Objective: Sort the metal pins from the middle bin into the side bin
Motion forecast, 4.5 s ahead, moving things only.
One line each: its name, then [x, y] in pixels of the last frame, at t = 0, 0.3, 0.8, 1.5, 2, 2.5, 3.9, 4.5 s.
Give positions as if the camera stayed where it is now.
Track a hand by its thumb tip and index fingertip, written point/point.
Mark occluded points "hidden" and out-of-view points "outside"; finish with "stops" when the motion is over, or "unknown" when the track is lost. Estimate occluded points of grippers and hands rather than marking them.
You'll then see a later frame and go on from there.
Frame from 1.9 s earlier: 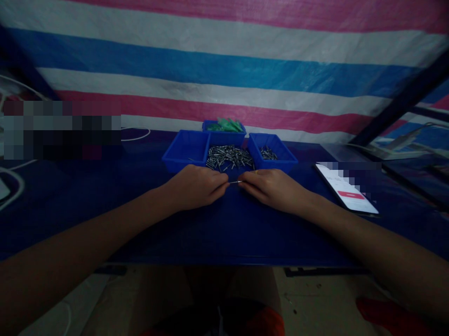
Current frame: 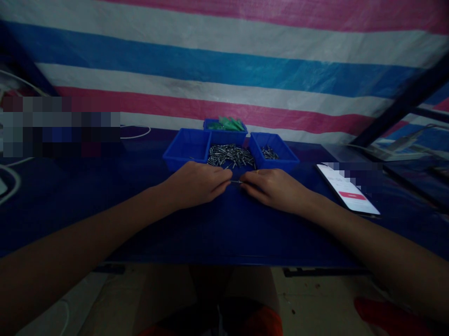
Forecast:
left hand: [226, 183]/[220, 184] [224, 184]/[218, 184] [223, 184]/[218, 184] [226, 183]/[217, 185] [226, 181]/[218, 183] [225, 181]/[218, 183] [222, 182]/[220, 180] [226, 187]/[226, 178]
right hand: [243, 187]/[241, 187] [242, 186]/[241, 186] [243, 186]/[241, 187] [242, 185]/[243, 186] [242, 185]/[240, 181] [243, 183]/[241, 183] [246, 169]/[242, 162] [244, 183]/[236, 173]

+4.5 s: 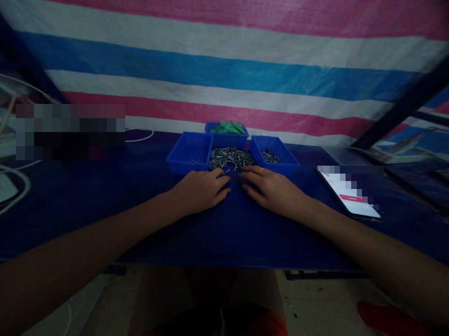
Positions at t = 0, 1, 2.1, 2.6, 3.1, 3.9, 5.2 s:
left hand: [228, 190]/[228, 181] [228, 191]/[229, 182] [227, 190]/[229, 181] [229, 194]/[229, 189] [226, 191]/[223, 189] [226, 189]/[223, 190] [228, 189]/[228, 186]
right hand: [246, 186]/[238, 176] [244, 187]/[240, 170] [242, 194]/[235, 186] [243, 201]/[238, 200] [242, 205]/[237, 204] [242, 200]/[237, 196] [242, 200]/[235, 196]

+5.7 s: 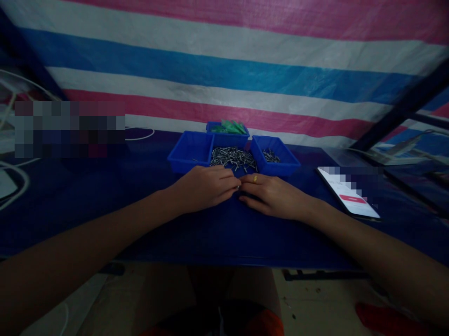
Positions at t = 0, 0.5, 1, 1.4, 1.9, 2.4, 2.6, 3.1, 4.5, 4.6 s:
left hand: [234, 189]/[234, 187] [233, 193]/[226, 190] [236, 193]/[227, 190] [229, 188]/[225, 188] stops
right hand: [242, 199]/[235, 194] [242, 198]/[235, 193] [241, 194]/[242, 194] [245, 188]/[244, 188] stops

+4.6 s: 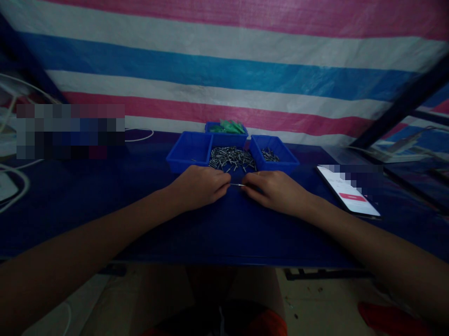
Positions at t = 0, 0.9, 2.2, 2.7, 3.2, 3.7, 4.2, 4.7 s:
left hand: [226, 186]/[222, 187] [229, 183]/[220, 186] [231, 194]/[231, 192] [231, 191]/[226, 188] [231, 190]/[227, 186] [228, 188]/[223, 187] [226, 188]/[223, 187] [224, 186]/[222, 186]

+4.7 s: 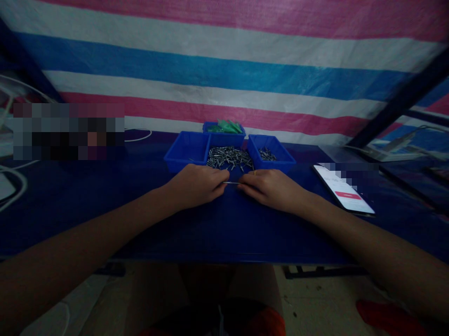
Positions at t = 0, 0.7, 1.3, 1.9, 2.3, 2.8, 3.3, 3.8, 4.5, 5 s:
left hand: [222, 185]/[220, 185] [222, 186]/[219, 185] [222, 186]/[220, 184] [221, 185]/[220, 183] [221, 186]/[219, 184] [224, 185]/[220, 184] [225, 185]/[220, 184] [226, 184]/[219, 186] [227, 182]/[216, 185] [233, 191]/[231, 187]

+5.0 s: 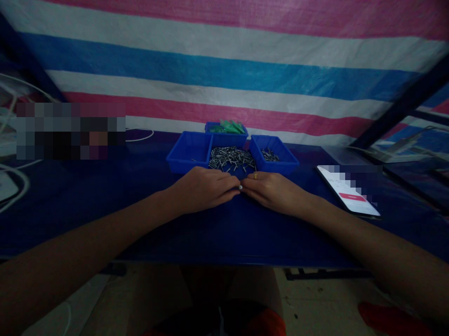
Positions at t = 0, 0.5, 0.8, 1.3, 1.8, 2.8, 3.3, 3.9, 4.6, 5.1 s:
silver metal pin: [240, 188] [237, 190] [233, 185] [234, 189] [230, 186] [234, 181] hidden hidden hidden hidden
left hand: [236, 192]/[233, 188] [234, 192]/[233, 189] [229, 188]/[227, 186] [231, 193]/[227, 191] [229, 188]/[227, 187] [228, 182]/[222, 184] [224, 183]/[219, 181] [226, 188]/[229, 177] [229, 186]/[229, 178] [229, 185]/[230, 176]
right hand: [242, 191]/[244, 194] [242, 191]/[241, 193] [244, 188]/[238, 186] [241, 199]/[237, 190] [243, 192]/[245, 191] [242, 193]/[242, 191] [255, 157]/[254, 141] [244, 186]/[238, 179] [244, 189]/[239, 184] [245, 190]/[239, 184]

